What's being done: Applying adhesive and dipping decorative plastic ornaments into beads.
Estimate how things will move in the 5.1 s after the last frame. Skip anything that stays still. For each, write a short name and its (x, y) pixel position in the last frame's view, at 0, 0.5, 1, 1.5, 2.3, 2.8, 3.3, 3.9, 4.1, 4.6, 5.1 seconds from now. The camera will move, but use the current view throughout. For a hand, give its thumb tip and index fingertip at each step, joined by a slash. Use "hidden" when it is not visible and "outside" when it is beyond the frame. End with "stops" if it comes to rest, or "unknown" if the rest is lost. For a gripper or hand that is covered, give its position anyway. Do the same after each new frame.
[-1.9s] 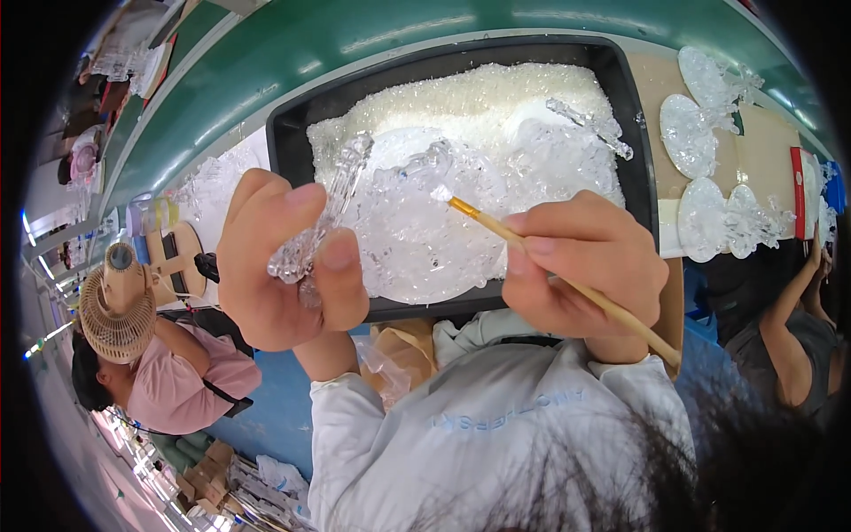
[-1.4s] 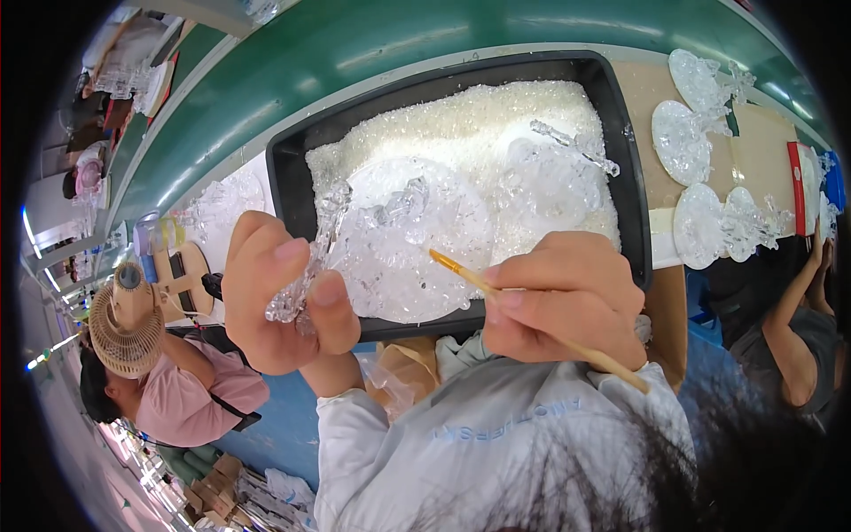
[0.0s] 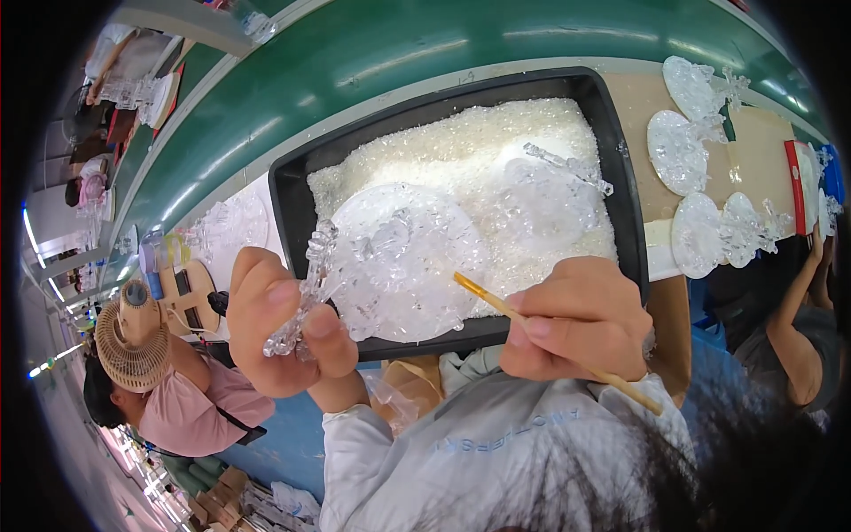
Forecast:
thin wooden paintbrush: (552, 338) (566, 336) (553, 336) (559, 329) (525, 342) (527, 345) (516, 337) (530, 354) (527, 353) (528, 361) (537, 365)
clear plastic ornament on round base: (376, 265) (373, 270) (374, 270) (370, 278) (364, 272) (366, 274) (366, 272) (364, 270) (360, 270) (370, 281) (368, 281)
left hand: (316, 303)/(273, 281) (286, 322)/(230, 290) (275, 332)/(216, 312) (272, 341)/(224, 330) (303, 350)/(245, 309) (298, 341)/(245, 309) (284, 331)/(223, 298) (286, 330)/(228, 296) (270, 330)/(216, 299) (297, 340)/(238, 314) (272, 344)/(218, 326)
right hand: (512, 319)/(536, 320) (518, 319)/(554, 321) (500, 336)/(549, 334) (507, 324)/(557, 320) (483, 339)/(517, 338) (491, 345)/(518, 339) (482, 339)/(500, 337) (487, 364)/(514, 352) (484, 364)/(509, 351) (498, 373)/(509, 364) (499, 395)/(524, 371)

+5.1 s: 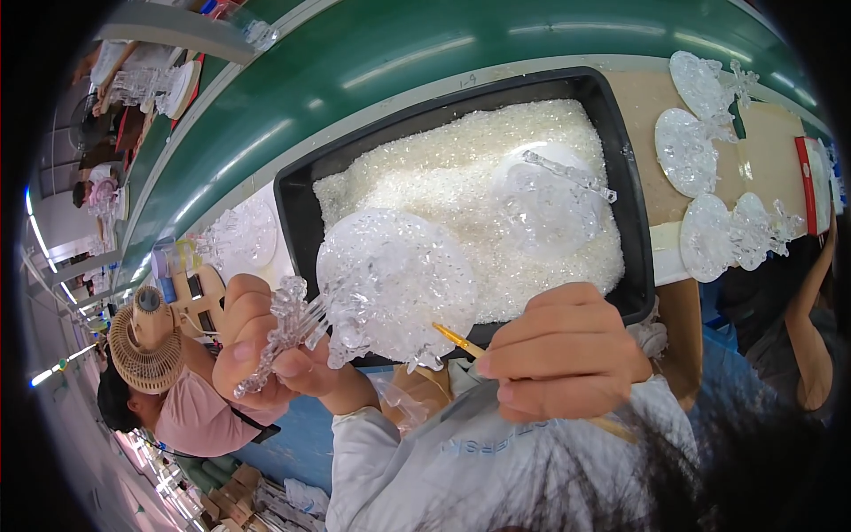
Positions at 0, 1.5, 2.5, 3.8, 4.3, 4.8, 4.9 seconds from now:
thin wooden paintbrush: (529, 378) (546, 362) (543, 354) (538, 346) (536, 341) stops
clear plastic ornament on round base: (366, 295) (369, 300) (386, 314) (388, 320) (396, 318) stops
left hand: (276, 356)/(225, 341) (280, 352)/(263, 344) (289, 358)/(247, 350) (348, 375)/(327, 393) (366, 397)/(359, 426) (371, 400)/(374, 432) (373, 398)/(376, 430)
right hand: (492, 405)/(515, 384) (509, 395)/(540, 365) (503, 385)/(539, 372) (498, 357)/(523, 354) (502, 356)/(518, 343) (498, 357)/(513, 349) (497, 356)/(510, 345)

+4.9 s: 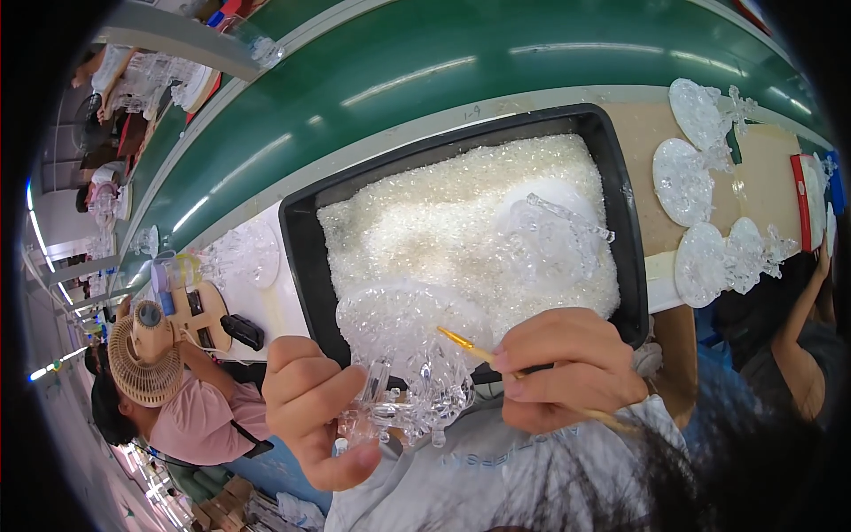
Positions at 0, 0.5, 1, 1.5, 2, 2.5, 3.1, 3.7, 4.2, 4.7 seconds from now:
thin wooden paintbrush: (532, 376) (522, 378) (513, 377) (513, 380) (545, 365) (528, 386) (511, 364) (496, 371) (471, 385) (570, 384)
clear plastic ornament on round base: (408, 359) (409, 362) (407, 364) (404, 366) (393, 354) (378, 341) (379, 347) (379, 341) (394, 330) (376, 316)
left hand: (382, 427)/(390, 460) (384, 426)/(393, 459) (393, 438)/(395, 468) (388, 431)/(384, 455) (379, 375)/(355, 364) (337, 320)/(299, 292) (336, 320)/(295, 291) (322, 308)/(285, 265) (329, 322)/(296, 275) (299, 305)/(281, 276)
right hand: (500, 389)/(513, 381) (495, 391)/(507, 383) (498, 372)/(510, 381) (499, 371)/(509, 380) (517, 369)/(537, 382) (515, 390)/(544, 404) (495, 352)/(498, 364) (481, 368)/(482, 368) (456, 384)/(447, 368) (542, 400)/(581, 398)

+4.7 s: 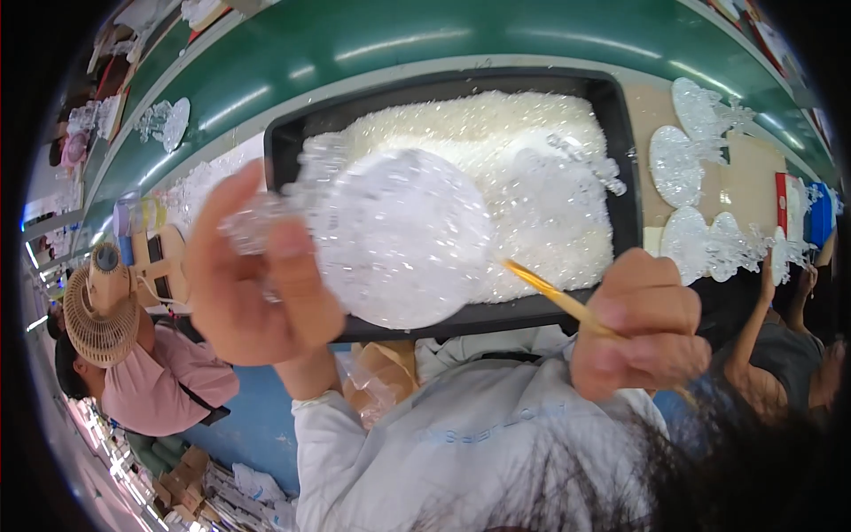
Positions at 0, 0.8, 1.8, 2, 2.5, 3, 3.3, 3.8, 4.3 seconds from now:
thin wooden paintbrush: (596, 325) (634, 183) (597, 218) (574, 229) (505, 245) (614, 191) (586, 241) (552, 263) (564, 262)
clear plastic ornament on round base: (379, 233) outside hidden hidden hidden hidden hidden hidden hidden
clear plastic ornament on round base: (558, 189) (558, 189) (546, 197) (502, 202) (453, 218) (492, 165) (469, 183) (440, 174) (429, 178)
left hand: (287, 210)/(266, 177) (416, 2)/outside (448, 261)/(457, 179) (465, 247)/(460, 165) (439, 247)/(417, 193) (418, 207)/(404, 142) (410, 179)/(412, 116) (371, 174)/(401, 140) (336, 188)/(364, 132)
right hand: (561, 345)/(612, 338) (658, 194)/(638, 161) (571, 251)/(589, 222) (530, 259)/(552, 223) (498, 242)/(464, 192) (560, 166)/(535, 147) (550, 209)/(527, 185) (527, 231)/(505, 205) (522, 240)/(499, 232)

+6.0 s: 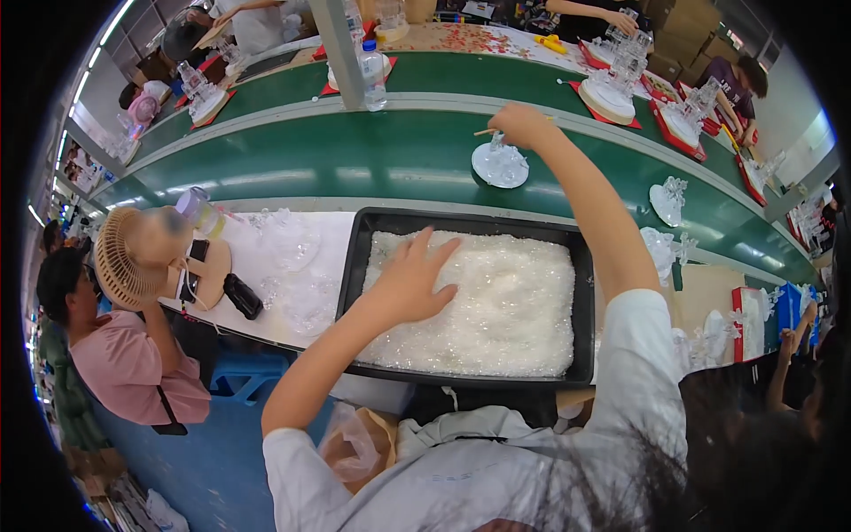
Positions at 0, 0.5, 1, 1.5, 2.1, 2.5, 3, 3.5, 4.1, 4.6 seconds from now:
thin wooden paintbrush: (505, 128) (565, 228) (565, 309) (559, 315) (494, 322) (547, 294) (513, 345) (521, 344) (524, 354) (540, 338)
clear plastic ornament on round base: (500, 161) (532, 262) (515, 320) (502, 319) (465, 317) (482, 284) (466, 281) (474, 278) (461, 289) (474, 283)
left hand: (449, 288)/(452, 240) (427, 323)/(429, 267) (453, 329)/(468, 274) (426, 337)/(429, 281) (440, 336)/(446, 301) (441, 281)/(441, 242) (432, 241)/(450, 222) (424, 257)/(443, 240) (402, 278)/(414, 248) (393, 295)/(414, 264)
right hand: (507, 138)/(498, 135) (573, 229)/(586, 231) (545, 329)/(547, 297) (533, 342)/(548, 320) (469, 321)/(491, 320) (513, 272)/(509, 294) (510, 304)/(494, 304) (512, 305)/(500, 313) (506, 315)/(493, 330) (517, 308)/(498, 324)

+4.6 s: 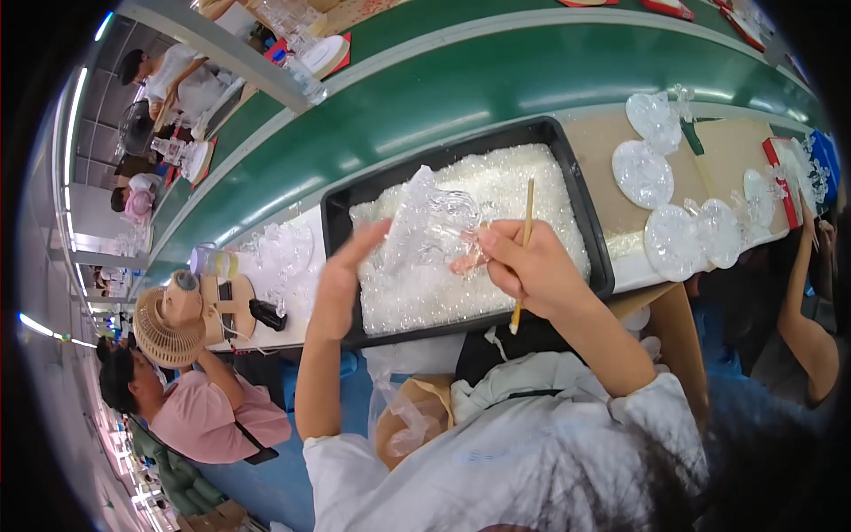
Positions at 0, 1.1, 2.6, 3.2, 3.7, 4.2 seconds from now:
thin wooden paintbrush: (524, 258) (551, 213) (493, 279) (489, 285) (510, 281) (522, 280)
clear plastic ornament on round base: (432, 223) (434, 208) (427, 206) (426, 208) (420, 203) (417, 204)
left hand: (352, 266)/(373, 228) (429, 183)/(397, 161) (424, 202)/(386, 161) (428, 205)/(381, 161) (425, 223)/(364, 166) (411, 222)/(347, 164)
right hand: (482, 234)/(470, 257) (570, 183)/(535, 209) (470, 279)/(473, 267) (470, 289)/(465, 268) (479, 285)/(499, 269) (503, 282)/(521, 282)

